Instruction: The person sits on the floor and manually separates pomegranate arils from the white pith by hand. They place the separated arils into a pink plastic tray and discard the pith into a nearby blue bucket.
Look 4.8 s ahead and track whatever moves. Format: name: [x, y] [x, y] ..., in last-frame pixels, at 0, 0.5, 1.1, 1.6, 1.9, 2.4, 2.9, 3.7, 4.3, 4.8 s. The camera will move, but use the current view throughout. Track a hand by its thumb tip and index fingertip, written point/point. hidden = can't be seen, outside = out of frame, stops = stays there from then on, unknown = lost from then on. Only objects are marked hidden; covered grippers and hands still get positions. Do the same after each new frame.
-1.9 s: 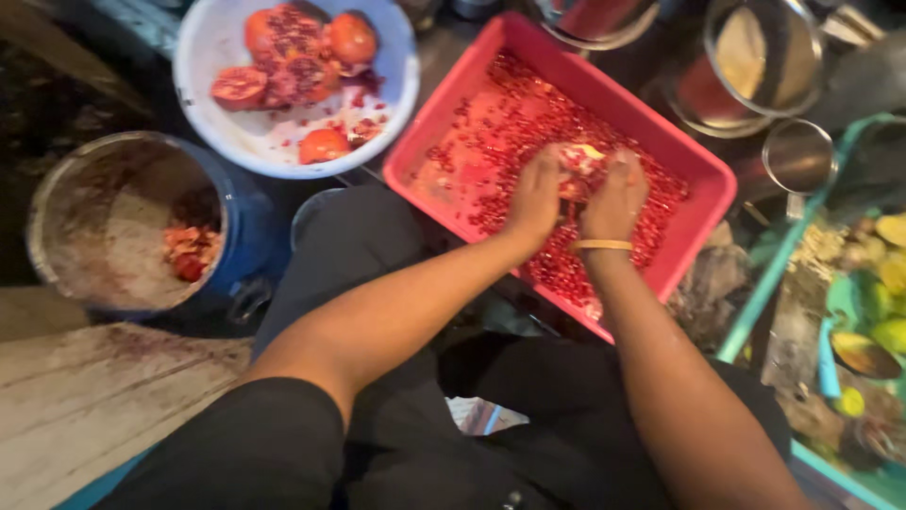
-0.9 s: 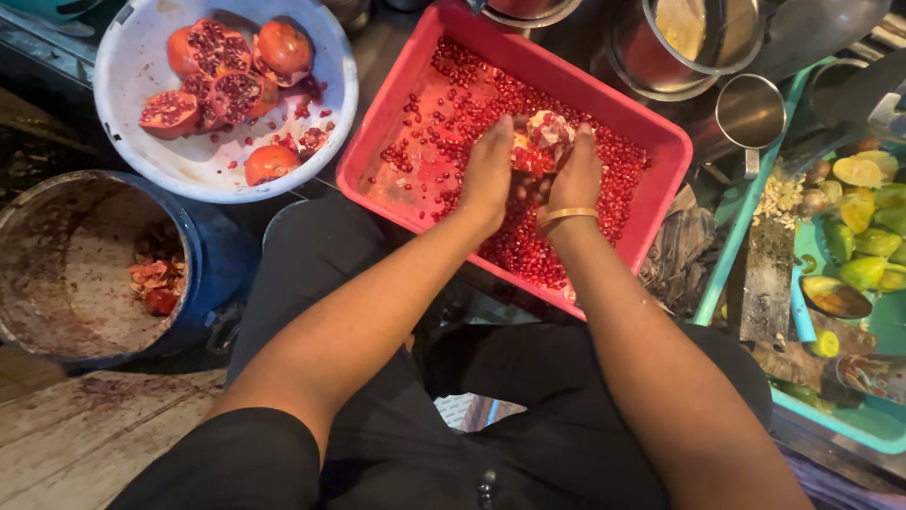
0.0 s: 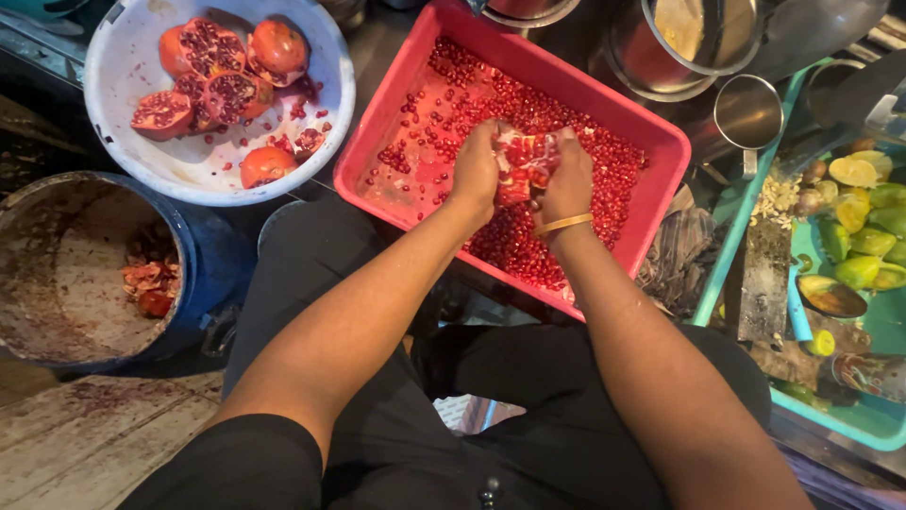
pomegranate section with rind and pith: [524, 160] [522, 145] [518, 138] [524, 144] [535, 123] [536, 126] [538, 122] [540, 122] [538, 124] [539, 132]
left hand: [487, 124]/[508, 131] [509, 116]/[511, 131] [490, 119]/[508, 118] [501, 118]/[518, 136] [527, 132]/[532, 121] [522, 135]/[524, 128] [524, 135]/[529, 126] [523, 136]/[531, 121] [531, 145]/[537, 131] [529, 142]/[540, 131]
right hand: [572, 131]/[552, 147] [567, 116]/[569, 115] [530, 129]/[538, 125] [538, 131]/[541, 126] [539, 133]/[544, 107] [539, 145]/[538, 115] [542, 134]/[540, 114] [536, 144]/[542, 107] [543, 139]/[541, 117] [545, 147]/[539, 119]

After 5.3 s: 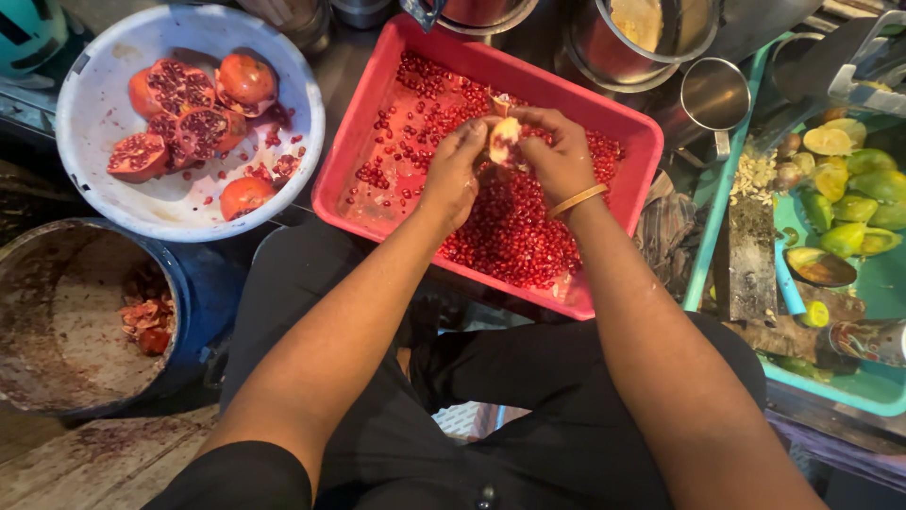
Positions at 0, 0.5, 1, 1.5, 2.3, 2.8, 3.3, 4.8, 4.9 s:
pomegranate section with rind and pith: [503, 136] [485, 130] [488, 133] [492, 134] [491, 127] [479, 146] [493, 129] [502, 144] [503, 144]
left hand: [486, 130]/[499, 125] [469, 129]/[474, 125] [468, 127]/[474, 126] [481, 130]/[483, 125] [472, 128]/[475, 122] [461, 126]/[478, 123] [484, 130]/[493, 140] [494, 145]/[500, 142] [492, 145]/[498, 139]
right hand: [523, 143]/[510, 115] [499, 155]/[505, 127] [490, 158]/[499, 125] [492, 154]/[504, 133] [512, 137]/[508, 121] [509, 137]/[515, 111] [498, 142]/[505, 124] [512, 144]/[501, 140] [519, 142]/[507, 136]

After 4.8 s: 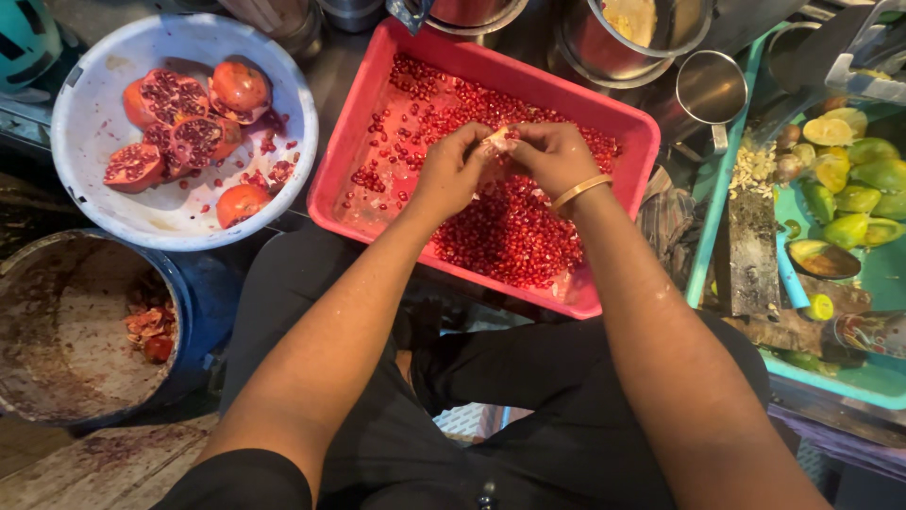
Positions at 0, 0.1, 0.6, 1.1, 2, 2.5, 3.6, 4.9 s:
left hand: [489, 146]/[496, 143] [488, 145]/[494, 140] [494, 148]/[499, 143] [481, 140]/[489, 137] [500, 152]/[507, 134] [478, 135]/[487, 139] stops
right hand: [507, 145]/[496, 140] [514, 142]/[502, 136] [510, 142]/[514, 142] [496, 147]/[513, 129] [522, 140]/[511, 128] [495, 156]/[496, 129] [494, 148]/[507, 138] [524, 140]/[514, 132]

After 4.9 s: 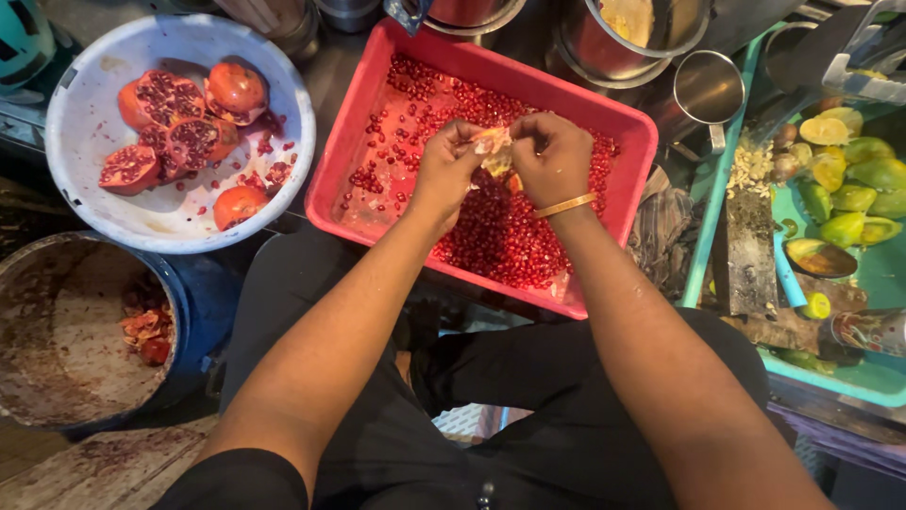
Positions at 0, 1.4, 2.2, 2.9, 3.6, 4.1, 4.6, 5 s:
pomegranate section with rind and pith: [494, 149] [485, 104] [481, 105] [474, 107] [496, 125] [499, 124] [487, 116] [486, 113]
left hand: [487, 139]/[486, 135] [486, 138]/[465, 100] [485, 137]/[488, 125] [492, 145]/[492, 126] [503, 159]/[497, 131] [504, 158]/[500, 129] [500, 155]/[494, 128] [493, 145]/[488, 118]
right hand: [525, 140]/[515, 132] [506, 126]/[511, 109] [506, 131]/[508, 110] [503, 131]/[505, 107] [503, 147]/[493, 131] [512, 148]/[499, 123] [516, 143]/[505, 108] [516, 131]/[508, 100]

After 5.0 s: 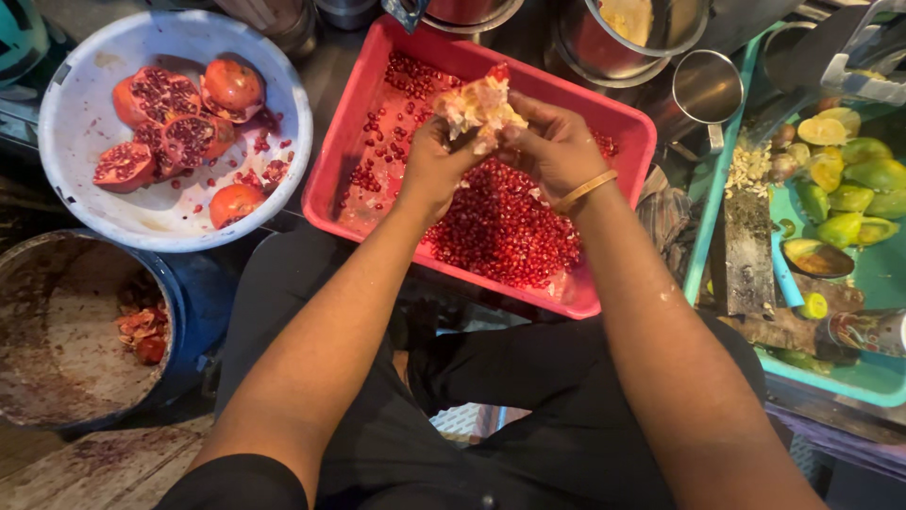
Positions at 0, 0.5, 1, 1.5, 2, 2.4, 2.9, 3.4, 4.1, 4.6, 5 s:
pomegranate section with rind and pith: [481, 111] [482, 112] [464, 119] [457, 119] [457, 118] [461, 120] [471, 126] [464, 125] [461, 120] [448, 105] [401, 75]
left hand: [488, 142]/[484, 116] [483, 141]/[480, 118] [446, 123]/[457, 109] [476, 130]/[466, 113] [475, 127]/[465, 104] [482, 127]/[468, 100] [482, 132]/[474, 108] [476, 126]/[470, 109] [472, 126]/[464, 106] [452, 113]/[445, 91] [402, 86]/[384, 60]
right hand: [511, 129]/[504, 98] [503, 143]/[501, 96] [498, 141]/[506, 110] [488, 145]/[504, 122] [510, 136]/[501, 122] [508, 139]/[508, 123] [517, 127]/[513, 121] [500, 136]/[503, 131] [499, 146]/[511, 127] [538, 141]/[539, 137] [542, 194]/[548, 179]

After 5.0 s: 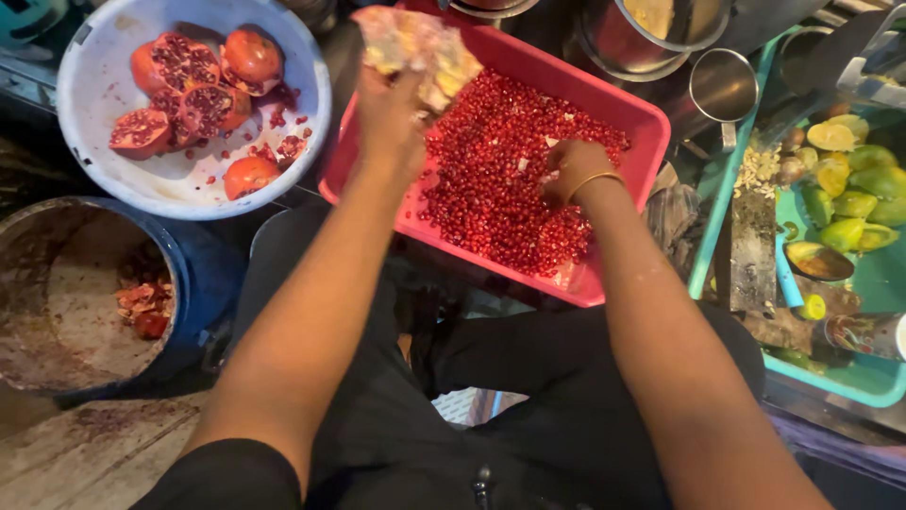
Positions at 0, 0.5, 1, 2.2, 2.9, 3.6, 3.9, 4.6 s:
pomegranate section with rind and pith: [418, 54] [101, 303] hidden hidden hidden hidden hidden hidden
small white pith scraps: [522, 164] [522, 164] [522, 164] hidden [558, 116] [493, 186] [397, 154] hidden
left hand: [418, 64]/[401, 38] [78, 289]/[32, 279] [506, 167]/[516, 154] [561, 131]/[567, 135] [561, 105]/[563, 105] [489, 142]/[498, 154] [368, 116]/[371, 149] [154, 128]/[121, 94]
right hand: [548, 185]/[554, 171] [606, 95]/[603, 103] [633, 133]/[652, 132] [642, 97]/[644, 113] [661, 87]/[662, 105] [500, 201]/[503, 151] [494, 221]/[481, 161] [518, 173]/[521, 151]

